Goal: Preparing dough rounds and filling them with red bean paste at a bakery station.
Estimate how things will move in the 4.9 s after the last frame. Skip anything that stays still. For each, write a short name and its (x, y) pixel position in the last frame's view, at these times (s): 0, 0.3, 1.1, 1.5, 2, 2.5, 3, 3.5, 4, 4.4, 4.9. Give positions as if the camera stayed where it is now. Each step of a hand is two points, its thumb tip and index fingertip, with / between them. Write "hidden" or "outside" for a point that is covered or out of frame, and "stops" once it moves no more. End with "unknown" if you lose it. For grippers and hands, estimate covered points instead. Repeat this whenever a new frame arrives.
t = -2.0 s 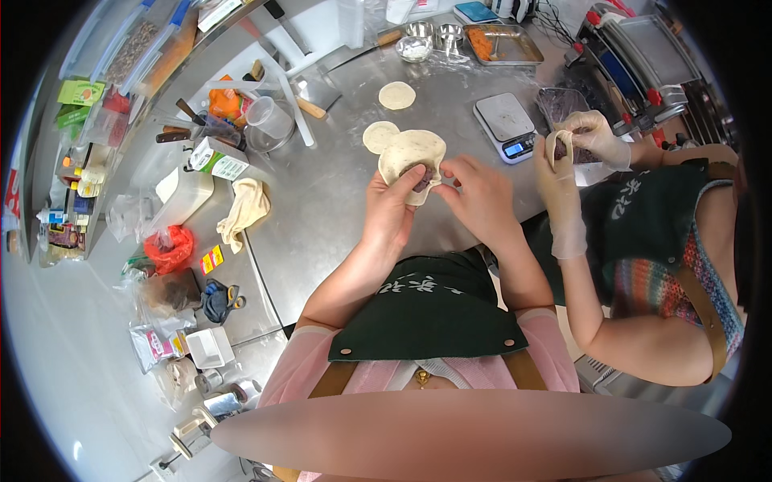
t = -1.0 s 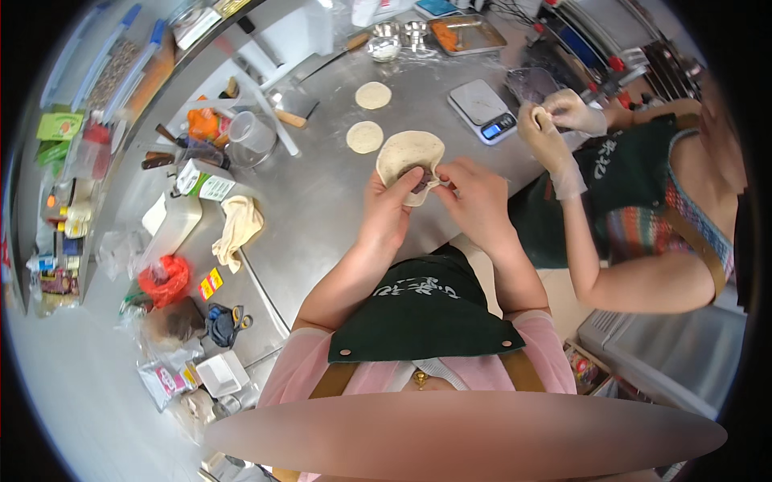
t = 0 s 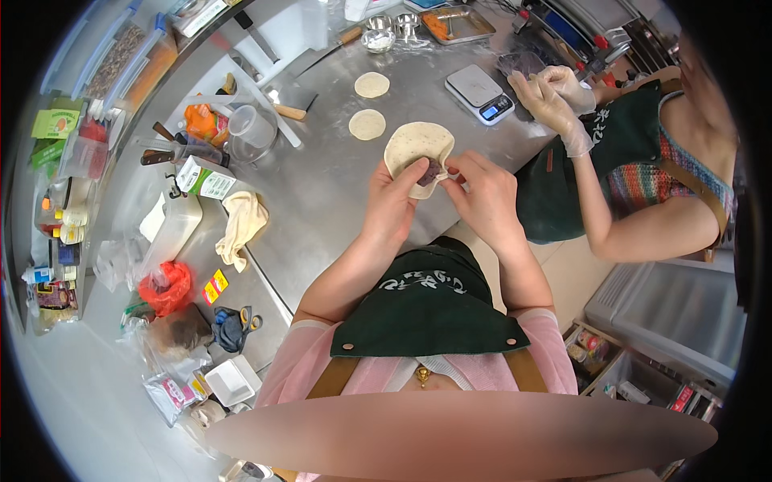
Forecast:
dough wrapper with red bean paste: (420, 158) (418, 158) (427, 159) (425, 152) (436, 149) (438, 143) (435, 138) (432, 140) (435, 139) (435, 140) (440, 142)
left hand: (422, 160)/(422, 143) (418, 159)/(419, 143) (415, 151)/(429, 143) (414, 145)/(425, 137) (425, 142)/(435, 133) (430, 138)/(438, 130) (427, 135)/(431, 123) (436, 139)/(431, 124) (442, 140)/(435, 124) (444, 143)/(437, 127) (418, 129)/(437, 127)
right hand: (445, 184)/(450, 168) (444, 185)/(449, 167) (452, 177)/(460, 167) (451, 170)/(455, 156) (461, 164)/(461, 152) (464, 160)/(462, 150) (459, 158)/(469, 146) (458, 160)/(461, 144) (459, 160)/(461, 145) stops

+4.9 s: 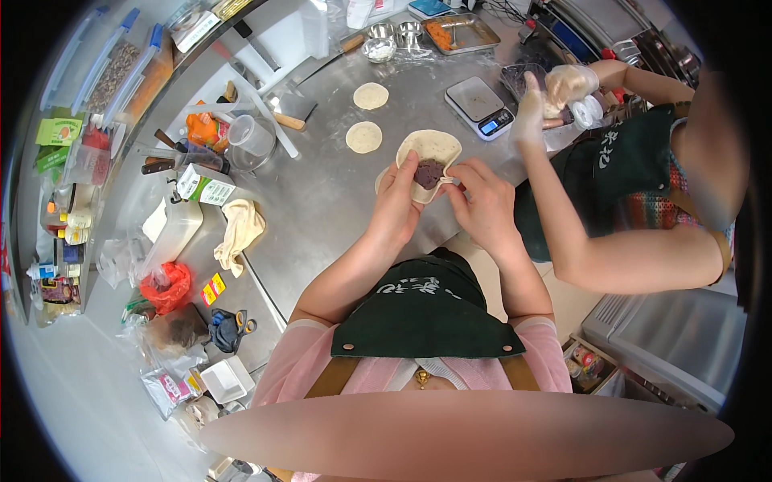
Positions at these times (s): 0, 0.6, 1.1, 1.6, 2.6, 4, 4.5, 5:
dough wrapper with red bean paste: (428, 165) (427, 167) (429, 168) (427, 168) (425, 175) (420, 176) stops
right hand: (453, 186)/(453, 174) (452, 188)/(456, 174) (454, 192)/(454, 166) (449, 193)/(455, 177) (448, 196)/(453, 173) (445, 200)/(441, 190) (440, 197)/(460, 164) (441, 196)/(449, 175)

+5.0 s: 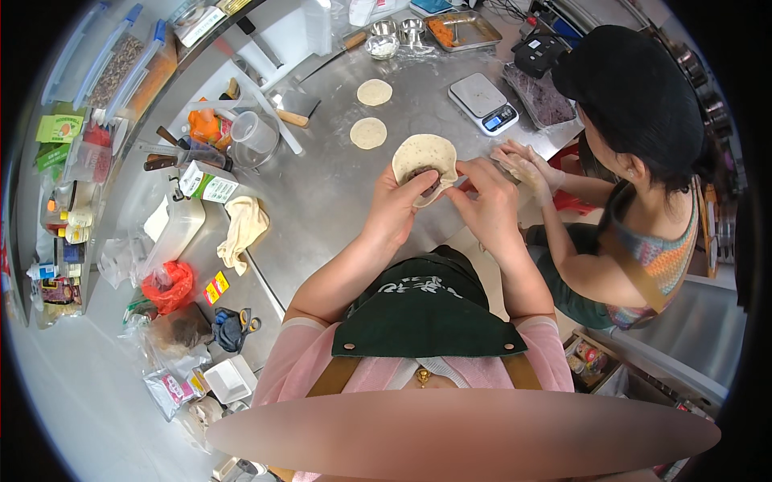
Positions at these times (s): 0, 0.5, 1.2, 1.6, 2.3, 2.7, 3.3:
dough wrapper with red bean paste: (425, 169) (423, 166) (424, 167) (430, 169) (442, 167) stops
left hand: (432, 172)/(433, 153) (430, 169)/(428, 148) (418, 161)/(426, 149) (423, 165)/(434, 156) (435, 176)/(447, 159) (442, 171)/(448, 156) (438, 166)/(446, 152)
right hand: (449, 189)/(457, 168) (448, 188)/(459, 172) (449, 188)/(450, 177) (451, 190)/(451, 180) (460, 188)/(461, 178) (459, 188)/(463, 178) (461, 185)/(474, 164)

